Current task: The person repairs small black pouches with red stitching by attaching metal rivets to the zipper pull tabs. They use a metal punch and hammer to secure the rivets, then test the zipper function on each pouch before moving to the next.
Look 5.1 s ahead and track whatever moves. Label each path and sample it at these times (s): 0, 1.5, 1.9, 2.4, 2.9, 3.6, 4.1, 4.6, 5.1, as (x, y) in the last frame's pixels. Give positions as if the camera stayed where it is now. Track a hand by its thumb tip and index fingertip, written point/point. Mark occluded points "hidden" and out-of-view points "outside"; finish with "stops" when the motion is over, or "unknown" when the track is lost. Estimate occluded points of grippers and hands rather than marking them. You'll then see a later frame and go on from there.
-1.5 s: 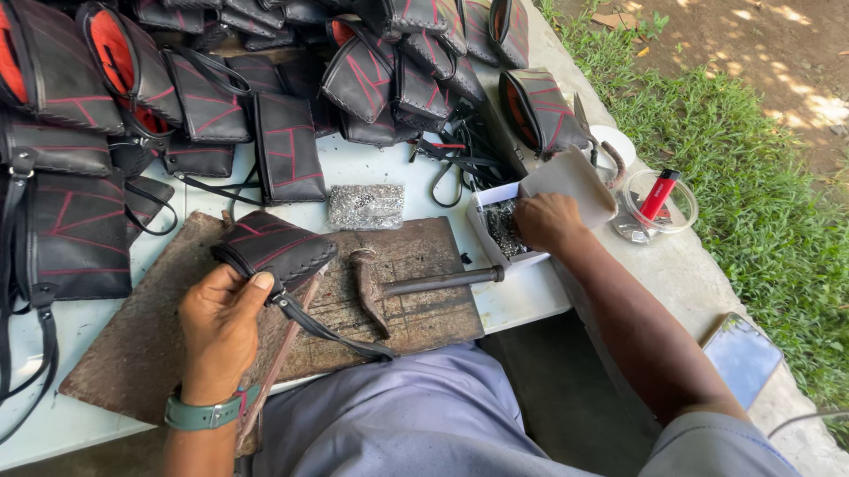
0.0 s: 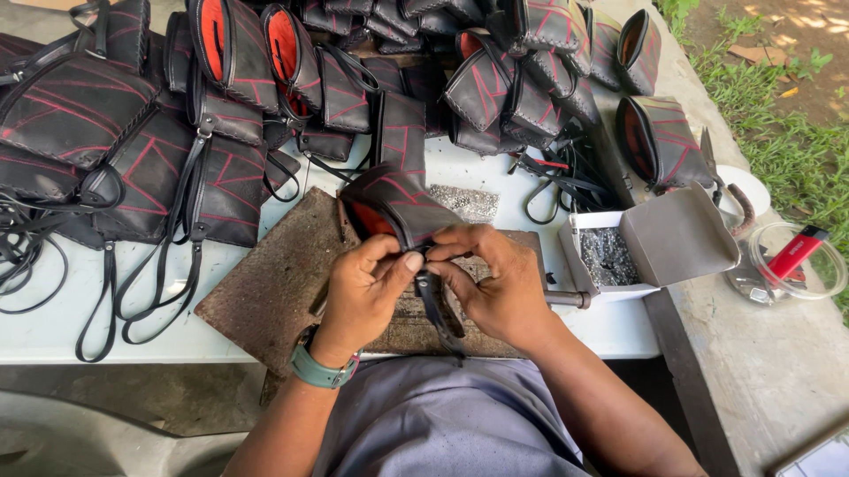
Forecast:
black pouch with red stitching and wrist strap: (395, 208) (406, 262) (428, 271) (429, 280) (423, 276) (423, 277) (422, 281) (423, 275) (408, 278)
left hand: (415, 260)/(413, 262) (427, 283)/(425, 292) (407, 257)/(412, 262) (403, 247)/(416, 259) (419, 271)/(417, 264) (422, 276)/(419, 271) (423, 285)/(421, 278) (415, 272)/(412, 277) (393, 276)/(390, 265)
right hand: (433, 269)/(446, 239) (457, 290)/(458, 231) (439, 309)/(432, 281) (441, 263)/(443, 233) (450, 250)/(447, 245) (451, 264)/(446, 249) (435, 278)/(444, 255) (433, 279)/(437, 256) (419, 281)/(423, 251)

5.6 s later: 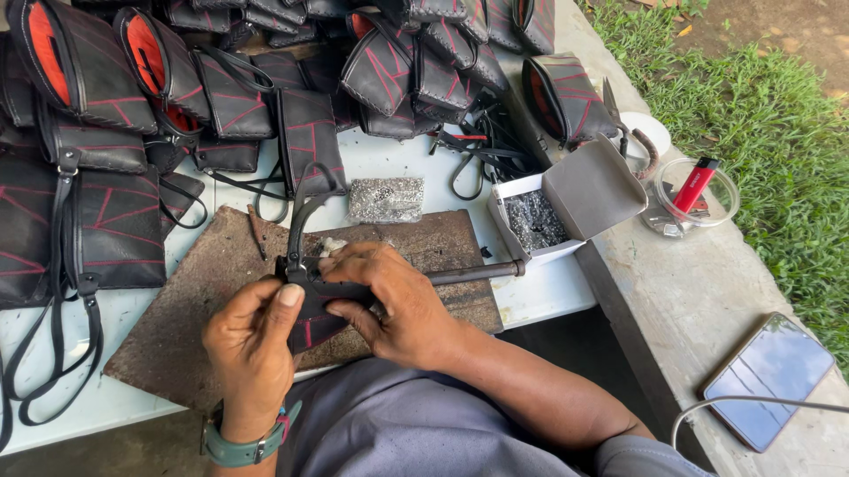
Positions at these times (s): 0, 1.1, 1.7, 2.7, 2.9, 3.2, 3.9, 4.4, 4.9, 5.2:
black pouch with red stitching and wrist strap: (318, 307) (320, 306) (326, 303) (325, 304) (334, 294) (341, 281) (333, 295) (337, 293) (333, 288) (380, 306)
left hand: (292, 291)/(297, 289) (302, 279)/(312, 287) (320, 289)/(315, 288) (314, 298)/(307, 293) (320, 295)/(314, 293) (331, 290)/(320, 292) (308, 268)/(304, 271) (301, 270)/(304, 267) (300, 270)/(305, 271) (357, 285)/(355, 289)
right hand: (329, 313)/(331, 271) (323, 289)/(328, 272) (332, 286)/(336, 275) (330, 290)/(341, 267) (339, 292)/(350, 266) (341, 286)/(351, 259) (554, 232)/(552, 238) (549, 227)/(546, 229) (546, 234)/(542, 233) (457, 306)/(423, 227)

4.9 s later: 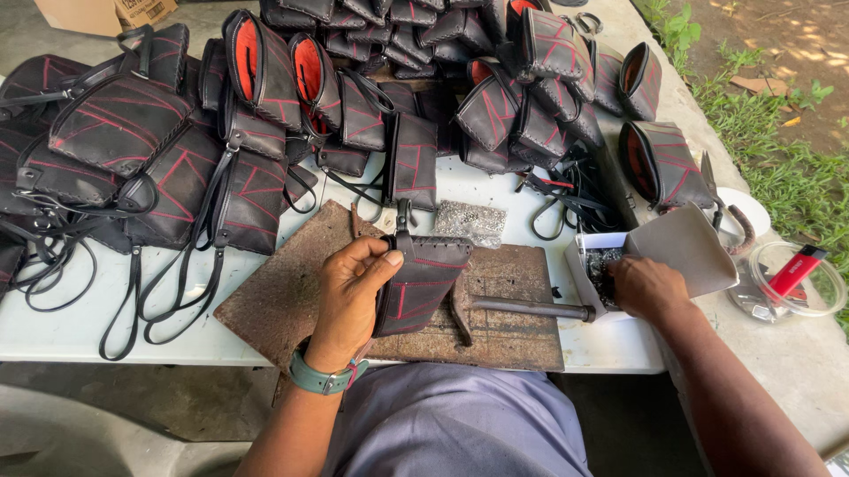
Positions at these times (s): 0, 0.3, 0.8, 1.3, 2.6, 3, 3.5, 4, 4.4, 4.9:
black pouch with red stitching and wrist strap: (419, 281) (458, 305) (464, 312) (423, 286) (455, 277) (448, 279) (447, 273) (439, 266) (421, 345) (424, 342)
left hand: (397, 260)/(399, 261) (442, 282)/(438, 286) (457, 293)/(452, 297) (399, 268)/(396, 267) (434, 262)/(431, 260) (442, 264)/(437, 267) (449, 268)/(442, 269) (455, 277)/(449, 271) (469, 386)/(452, 384) (479, 414)/(456, 372)
right hand: (618, 281)/(614, 280) (530, 318)/(514, 240) (484, 329)/(454, 273) (610, 247)/(611, 251) (558, 265)/(552, 255) (478, 282)/(474, 270) (471, 280)/(475, 237) (464, 278)/(485, 250) (482, 398)/(474, 347) (484, 402)/(471, 373)

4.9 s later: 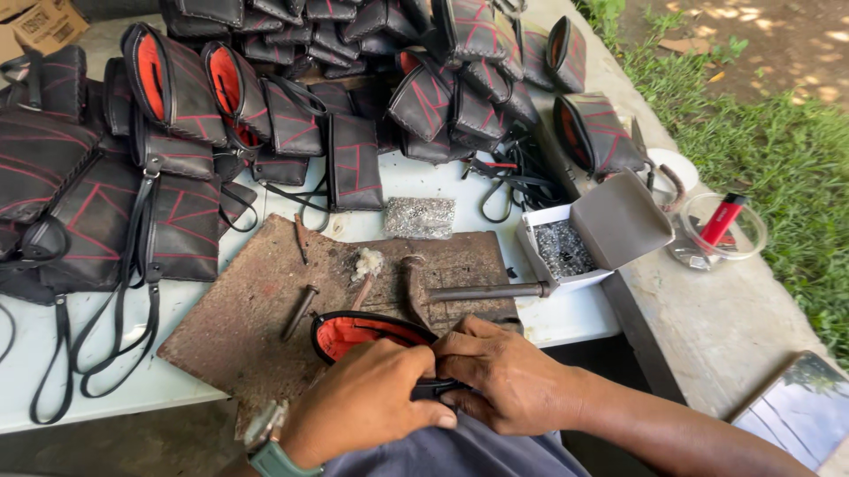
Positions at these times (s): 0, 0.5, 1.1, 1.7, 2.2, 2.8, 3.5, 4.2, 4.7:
black pouch with red stitching and wrist strap: (385, 351) (401, 350) (404, 336) (393, 362) (395, 337) (333, 402) (313, 415) (373, 346) (371, 347)
square reddish-brown wooden board: (265, 314) (265, 314) (265, 314) (265, 314) (265, 314) (265, 314) (278, 302) (271, 295) (271, 295)
left hand: (448, 418)/(422, 377) (454, 430)/(429, 402) (434, 386)/(422, 365) (430, 422)/(420, 423) (414, 365)/(414, 342) (319, 406)/(346, 385) (272, 369)/(253, 330) (366, 322)/(382, 310) (369, 319)/(385, 315)
right hand: (453, 405)/(436, 377) (456, 419)/(451, 396) (458, 384)/(451, 356) (449, 425)/(445, 406) (451, 371)/(455, 310) (416, 466)/(368, 445) (364, 466)/(356, 460) (419, 318)/(426, 279) (400, 290)/(399, 276)

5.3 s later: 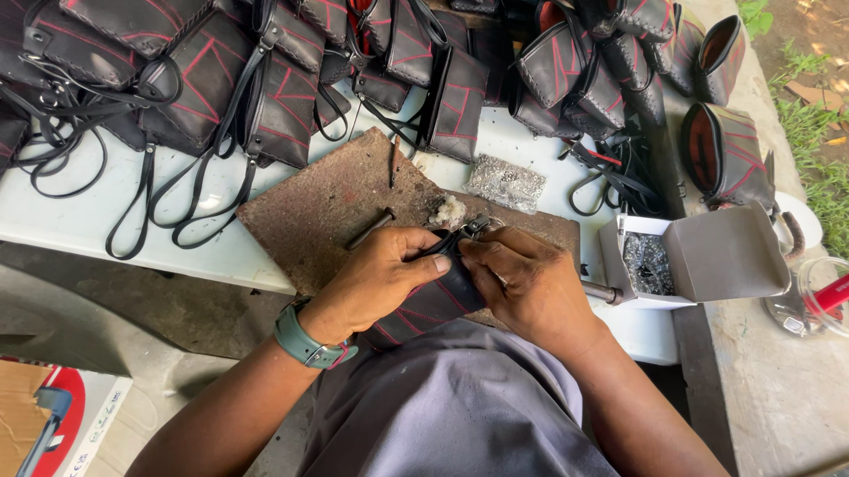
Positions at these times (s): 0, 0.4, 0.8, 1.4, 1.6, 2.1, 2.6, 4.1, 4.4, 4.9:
black pouch with red stitching and wrist strap: (431, 294) (436, 298) (444, 295) (439, 280) (425, 275) (447, 328) (427, 341) (442, 333) (409, 381) (338, 407)
left hand: (446, 264)/(453, 256) (445, 266)/(439, 268) (439, 274)/(431, 282) (457, 280)/(448, 276) (463, 286)/(450, 278) (464, 387)/(450, 370) (478, 426)/(429, 394) (424, 313)/(407, 323) (402, 362)/(386, 363) (309, 278)/(307, 245)
right hand: (470, 267)/(464, 247) (462, 278)/(461, 261) (464, 279)/(468, 270) (468, 286)/(474, 276) (468, 285)/(485, 269) (499, 397)/(494, 365) (487, 430)/(480, 400) (485, 447)/(514, 381) (441, 424)/(419, 422) (391, 466)/(360, 446)

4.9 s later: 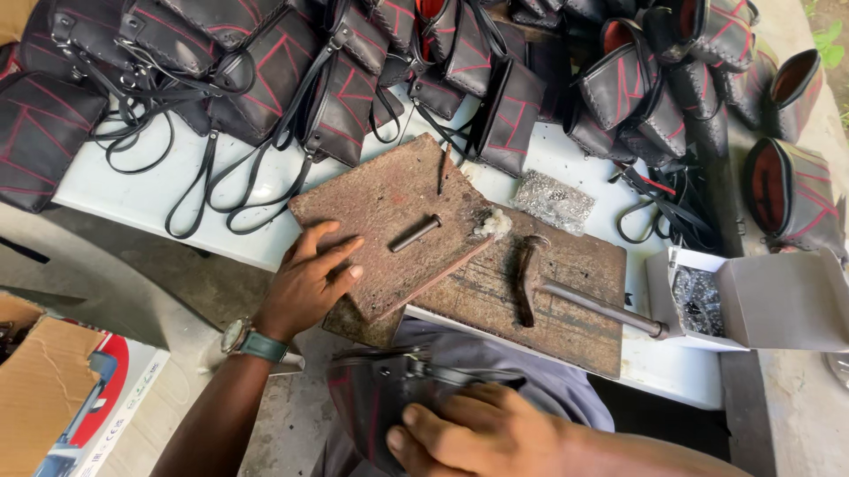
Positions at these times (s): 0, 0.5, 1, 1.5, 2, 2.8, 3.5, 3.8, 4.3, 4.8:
black pouch with red stitching and wrist strap: (391, 400) (360, 348) (371, 344) (367, 336) (366, 341) (368, 347) (373, 345) (373, 348) (371, 346) (363, 333)
claw hammer with metal handle: (573, 295) (573, 295) (573, 295) (573, 295) (573, 295) (565, 285) (413, 288) (680, 212) (541, 279) (564, 299)
short metal punch: (415, 233) (415, 233) (430, 213) (423, 209) (337, 301) (356, 320) (360, 322) (362, 318) (356, 318) (309, 306)
square reddish-brown wooden board: (395, 223) (406, 206) (395, 208) stops
left hand: (358, 271)/(358, 239) (362, 243)/(367, 214) (426, 228)/(414, 223) (413, 222)/(411, 215) (357, 315)/(358, 306) (366, 324)/(368, 308) (366, 322)/(366, 294) (369, 324)/(367, 298) (362, 315)/(358, 303) (338, 306)/(335, 295)
right hand: (439, 465)/(413, 441) (380, 381)/(371, 363) (402, 381)/(381, 363) (395, 382)/(374, 362) (389, 381)/(369, 364) (574, 299)/(585, 280) (466, 293)/(455, 275) (609, 138)/(622, 121) (565, 288)/(560, 267) (485, 320)/(478, 300)

